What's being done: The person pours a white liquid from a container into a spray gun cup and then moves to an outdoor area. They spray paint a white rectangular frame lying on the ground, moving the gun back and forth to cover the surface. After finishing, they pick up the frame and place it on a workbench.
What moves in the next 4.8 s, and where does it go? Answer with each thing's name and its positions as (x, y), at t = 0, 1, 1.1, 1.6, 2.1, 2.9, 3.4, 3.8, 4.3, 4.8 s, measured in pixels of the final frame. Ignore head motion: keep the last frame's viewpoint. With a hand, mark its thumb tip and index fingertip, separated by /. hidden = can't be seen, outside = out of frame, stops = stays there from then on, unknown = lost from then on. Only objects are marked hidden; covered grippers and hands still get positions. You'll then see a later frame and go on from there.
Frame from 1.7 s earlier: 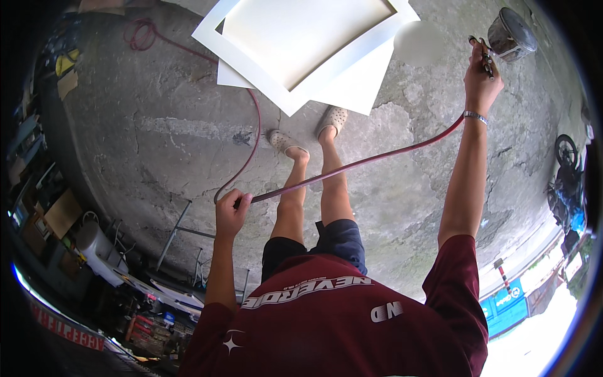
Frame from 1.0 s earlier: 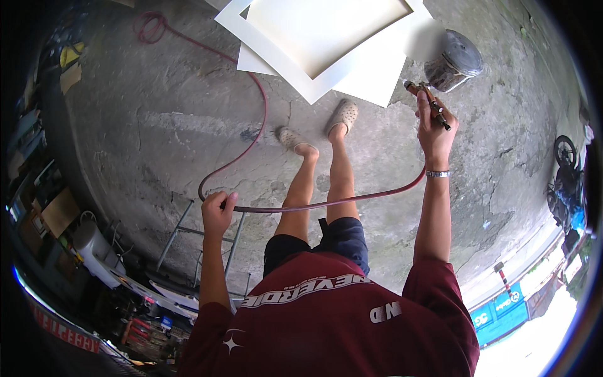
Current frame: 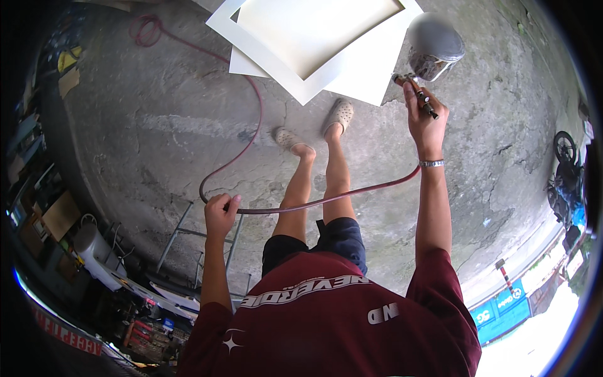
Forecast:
metal spray gun with paint cup: (429, 64) (457, 65) (445, 73) (382, 117) (428, 76) (504, 48) (449, 70) (401, 105) (346, 136) (442, 69)
red air hose: (247, 211) (252, 202) (247, 204) (235, 218) (243, 213) (269, 187) (248, 206) (237, 216) (238, 218) (253, 207)
left hand: (239, 196)/(229, 208) (246, 185)/(234, 197) (239, 187)/(227, 199) (229, 198)/(217, 209) (236, 196)/(225, 208) (260, 180)/(249, 192) (240, 191)/(227, 204) (230, 198)/(218, 210) (233, 198)/(221, 209) (245, 191)/(232, 204)
right hand: (407, 86)/(411, 84) (436, 80)/(437, 78) (423, 90)/(424, 90) (361, 148)/(365, 143) (405, 100)/(407, 100) (477, 46)/(477, 46) (426, 86)/(427, 85) (379, 129)/(382, 126) (340, 165)/(346, 162) (420, 86)/(422, 85)

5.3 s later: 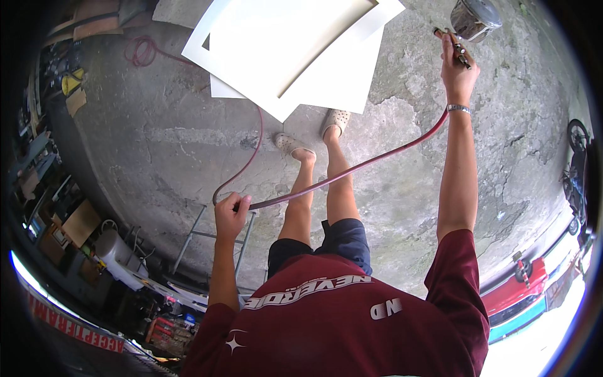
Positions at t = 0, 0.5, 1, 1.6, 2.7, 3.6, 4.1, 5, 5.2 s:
metal spray gun with paint cup: (467, 26) (465, 48) (392, 103) (334, 131) (465, 36) (323, 132) (452, 33) (413, 48) (372, 81)
red air hose: (258, 205) (247, 212) (231, 226) (230, 232) (251, 210) (235, 233) (251, 218) (241, 218) (236, 224)
left hand: (248, 196)/(239, 207) (238, 199)/(229, 212) (222, 210)/(213, 221) (223, 213)/(214, 224) (241, 197)/(233, 210) (226, 213)/(218, 225) (242, 207)/(234, 218) (232, 202)/(223, 215) (227, 206)/(218, 219)
right hand: (445, 37)/(449, 35) (441, 61)/(442, 59) (367, 130)/(373, 127) (322, 165)/(327, 156) (442, 54)/(443, 49) (315, 170)/(320, 160) (428, 55)/(432, 50) (390, 75)/(394, 69) (350, 113)/(357, 110)

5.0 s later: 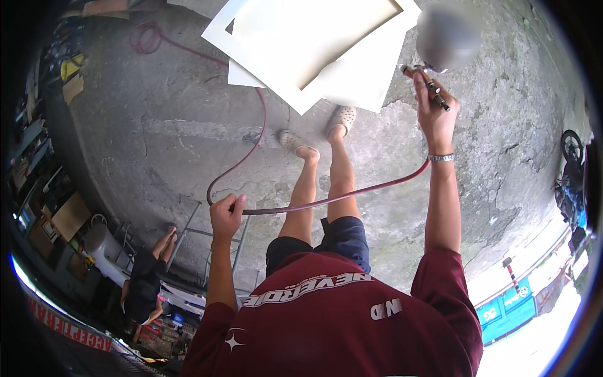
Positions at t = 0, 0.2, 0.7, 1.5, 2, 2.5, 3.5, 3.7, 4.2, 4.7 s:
metal spray gun with paint cup: (439, 56) (402, 81) (330, 145) (451, 58) (508, 46) (524, 83) (289, 55) (228, 31) outside outside
red air hose: (253, 212) (246, 218) (242, 224) (261, 205) (254, 190) (191, 178) (74, 132) (69, 112) (74, 81) (75, 56)
left hand: (244, 195)/(233, 209) (238, 199)/(227, 213) (235, 203)/(224, 215) (251, 189)/(240, 202) (267, 194)/(246, 195) (181, 168)/(176, 174) (65, 110)/(65, 110) (66, 88)/(67, 86) (78, 57)/(78, 56) (80, 36)/(80, 34)
right hand: (417, 77)/(419, 73) (379, 109)/(384, 107) (332, 174)/(336, 169) (433, 74)/(434, 71) (488, 48)/(485, 47) (492, 83)/(486, 76) (219, 70)/(236, 77) (180, 52)/(201, 57) outside outside

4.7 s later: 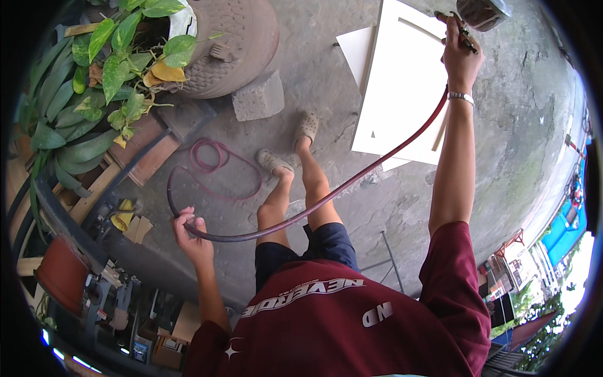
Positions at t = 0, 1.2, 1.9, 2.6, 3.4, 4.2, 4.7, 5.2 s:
metal spray gun with paint cup: (476, 16) (417, 162) (427, 147) (459, 28) (450, 89) (402, 192) (434, 127) (458, 42)
red air hose: (217, 238) (205, 258) (208, 255) (215, 242) (211, 249) (210, 259) (216, 256) (220, 245)
left hand: (198, 217)/(190, 214) (187, 233)/(183, 230) (191, 229)/(186, 225) (196, 220)/(187, 216) (193, 222)/(186, 219) (197, 232)/(191, 229) (200, 229)/(193, 226) (205, 223)/(196, 221)
right hand: (449, 19)/(447, 35) (391, 175)/(394, 173) (400, 163)/(403, 160) (433, 34)/(434, 49) (423, 102)/(421, 111) (380, 205)/(382, 205) (409, 141)/(410, 137) (431, 51)/(433, 64)

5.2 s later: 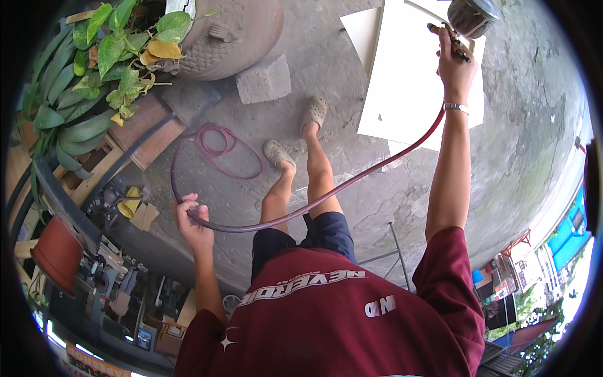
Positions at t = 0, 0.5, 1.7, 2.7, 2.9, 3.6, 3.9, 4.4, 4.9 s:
metal spray gun with paint cup: (466, 23) (481, 10) (414, 183) (468, 49) (474, 21) (473, 41) (464, 78) (437, 147) (427, 162)
red air hose: (219, 227) (218, 220) (208, 244) (212, 225) (213, 221) (211, 226) (209, 237) (208, 248) (209, 249)
left hand: (203, 204)/(195, 202) (202, 197)/(193, 197) (196, 216)/(188, 213) (199, 198)/(189, 196) (198, 195)/(189, 195) (195, 199)/(187, 199) (194, 209)/(185, 207) (195, 220)/(186, 217) (198, 220)/(189, 216)
right hand: (438, 31)/(441, 45) (452, 12)/(453, 29) (391, 195)/(394, 194) (443, 59)/(443, 71) (449, 28)/(450, 44) (448, 49)/(447, 56) (439, 88)/(437, 96) (413, 159)/(415, 155) (404, 176)/(406, 174)

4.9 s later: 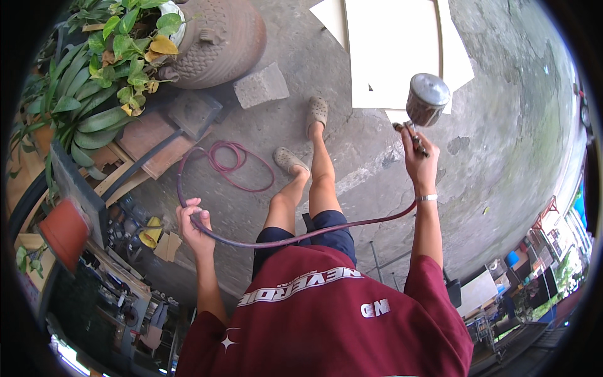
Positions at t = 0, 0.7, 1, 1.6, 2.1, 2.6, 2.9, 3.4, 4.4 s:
metal spray gun with paint cup: (423, 111) outside outside (427, 55) (420, 133) (420, 17) outside outside (401, 111)
red air hose: (220, 239) (225, 212) (222, 207) (216, 226) (218, 240) (221, 226) (224, 212) (222, 210) (217, 244)
left hand: (206, 209)/(198, 208) (211, 190)/(201, 193) (207, 187)/(197, 190) (203, 198)/(195, 198) (206, 210)/(197, 210) (207, 201)/(198, 203) (210, 190)/(201, 194) (205, 186)/(198, 192) (207, 220)/(198, 220)
right hand: (404, 131)/(407, 131) outside outside (408, 74)/(411, 73) (401, 152)/(404, 149) (400, 37)/(405, 38) outside outside (384, 131)/(389, 130)

